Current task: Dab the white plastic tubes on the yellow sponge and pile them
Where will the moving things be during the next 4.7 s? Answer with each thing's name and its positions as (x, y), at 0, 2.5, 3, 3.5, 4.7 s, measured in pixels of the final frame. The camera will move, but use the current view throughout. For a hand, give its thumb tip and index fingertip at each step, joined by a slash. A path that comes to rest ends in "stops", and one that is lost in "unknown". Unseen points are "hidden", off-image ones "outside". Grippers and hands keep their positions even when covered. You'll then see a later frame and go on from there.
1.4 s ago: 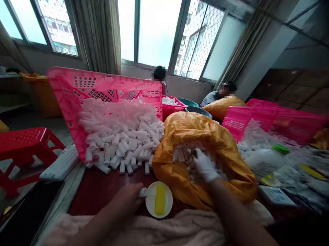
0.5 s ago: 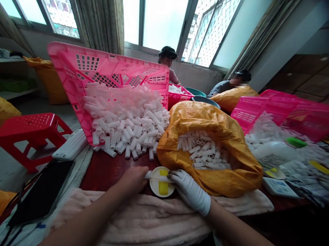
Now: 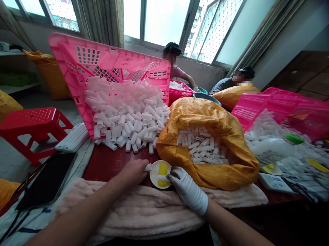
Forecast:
white plastic tube: hidden hidden (186, 148) (165, 169) (162, 183)
right hand: (170, 179)/(166, 177) (193, 141)/(193, 138) (187, 152)/(183, 148) (171, 171)/(165, 166) (170, 187)/(164, 186)

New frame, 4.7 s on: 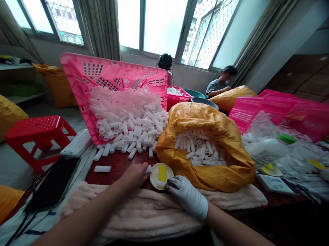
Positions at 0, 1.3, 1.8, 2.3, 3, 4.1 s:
white plastic tube: (103, 169) (103, 169) (121, 167) (149, 172) (148, 172) (147, 172)
white plastic tube: hidden hidden hidden hidden (165, 171) (164, 181)
left hand: (150, 172)/(147, 171) (138, 187)/(147, 179) (118, 170)/(120, 170) (148, 175)/(145, 175) stops

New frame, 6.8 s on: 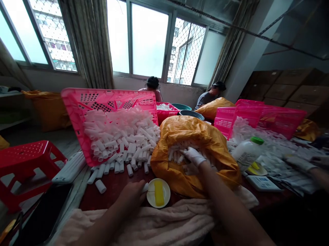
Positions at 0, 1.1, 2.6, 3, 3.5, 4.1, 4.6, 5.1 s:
white plastic tube: (145, 188) (147, 189) (153, 194) (160, 219) hidden hidden hidden hidden
white plastic tube: hidden (162, 189) (161, 189) (166, 216) hidden hidden hidden hidden
white plastic tube: (101, 187) (101, 187) (101, 187) (101, 187) (127, 185) (148, 183) (148, 186) (146, 187)
white plastic tube: hidden hidden hidden hidden hidden hidden (165, 179) (162, 190)
left hand: (146, 191)/(144, 190) (149, 191)/(145, 192) (154, 196)/(152, 193) (170, 233)/(170, 233) unknown
right hand: (180, 147)/(180, 150) (168, 190)/(161, 185) (161, 182)/(158, 184) (164, 208)/(163, 218) unknown

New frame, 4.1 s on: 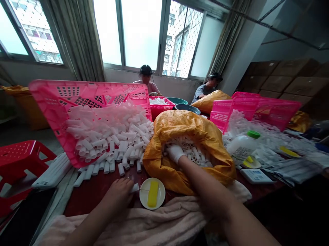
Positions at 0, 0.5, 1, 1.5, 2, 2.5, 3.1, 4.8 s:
white plastic tube: (134, 188) (136, 192) (135, 192) (134, 191) (134, 191) (140, 205) (144, 205) hidden
white plastic tube: (109, 198) (109, 198) (109, 198) (109, 198) (109, 198) (109, 198) (109, 198) (133, 188)
white plastic tube: hidden (157, 179) (155, 189) (154, 194) (150, 191) (153, 195) (157, 195) hidden
left hand: (131, 191)/(133, 190) (136, 194)/(134, 197) (136, 194)/(133, 197) (137, 193)/(132, 196) (136, 192)/(135, 189) (147, 209)/(143, 208) (150, 208)/(144, 207) (131, 192)/(131, 191)
right hand: (162, 147)/(163, 145) (161, 182)/(156, 176) (161, 192)/(154, 191) (161, 195)/(154, 192) (159, 185)/(157, 179) (164, 189)/(161, 184) (163, 187)/(160, 185) (173, 154)/(171, 153)

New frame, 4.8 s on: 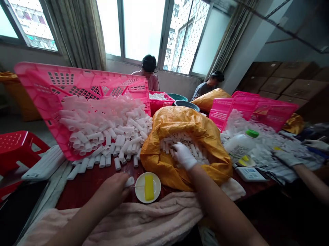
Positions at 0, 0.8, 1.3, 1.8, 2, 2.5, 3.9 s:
yellow sponge on a thin stick: (149, 187) (149, 187) (149, 187) (147, 184) (147, 177) (147, 185) (147, 185)
white plastic tube: hidden (165, 173) (161, 187) (162, 187) (154, 186) (155, 170) (150, 176)
left hand: (127, 186)/(127, 186) (135, 188)/(131, 192) (134, 186)/(129, 192) (133, 184)/(127, 190) (132, 182)/(128, 187) (135, 184)/(131, 187) (134, 185)/(130, 187)
right hand: (171, 150)/(170, 149) (168, 175)/(164, 168) (162, 187)/(161, 184) (167, 184)/(161, 182) (158, 185)/(155, 180) (161, 171)/(157, 164) (155, 175)/(150, 173)

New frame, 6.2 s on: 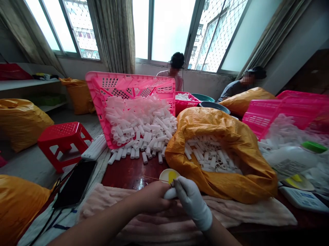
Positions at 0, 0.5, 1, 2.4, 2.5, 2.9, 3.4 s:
white plastic tube: hidden (143, 157) (155, 173) (158, 180) stops
white plastic tube: hidden hidden hidden (173, 178) (173, 177) (174, 183) (171, 192)
left hand: (176, 205)/(175, 203) (144, 163)/(145, 160) (154, 173)/(154, 174) (158, 183)/(156, 183) stops

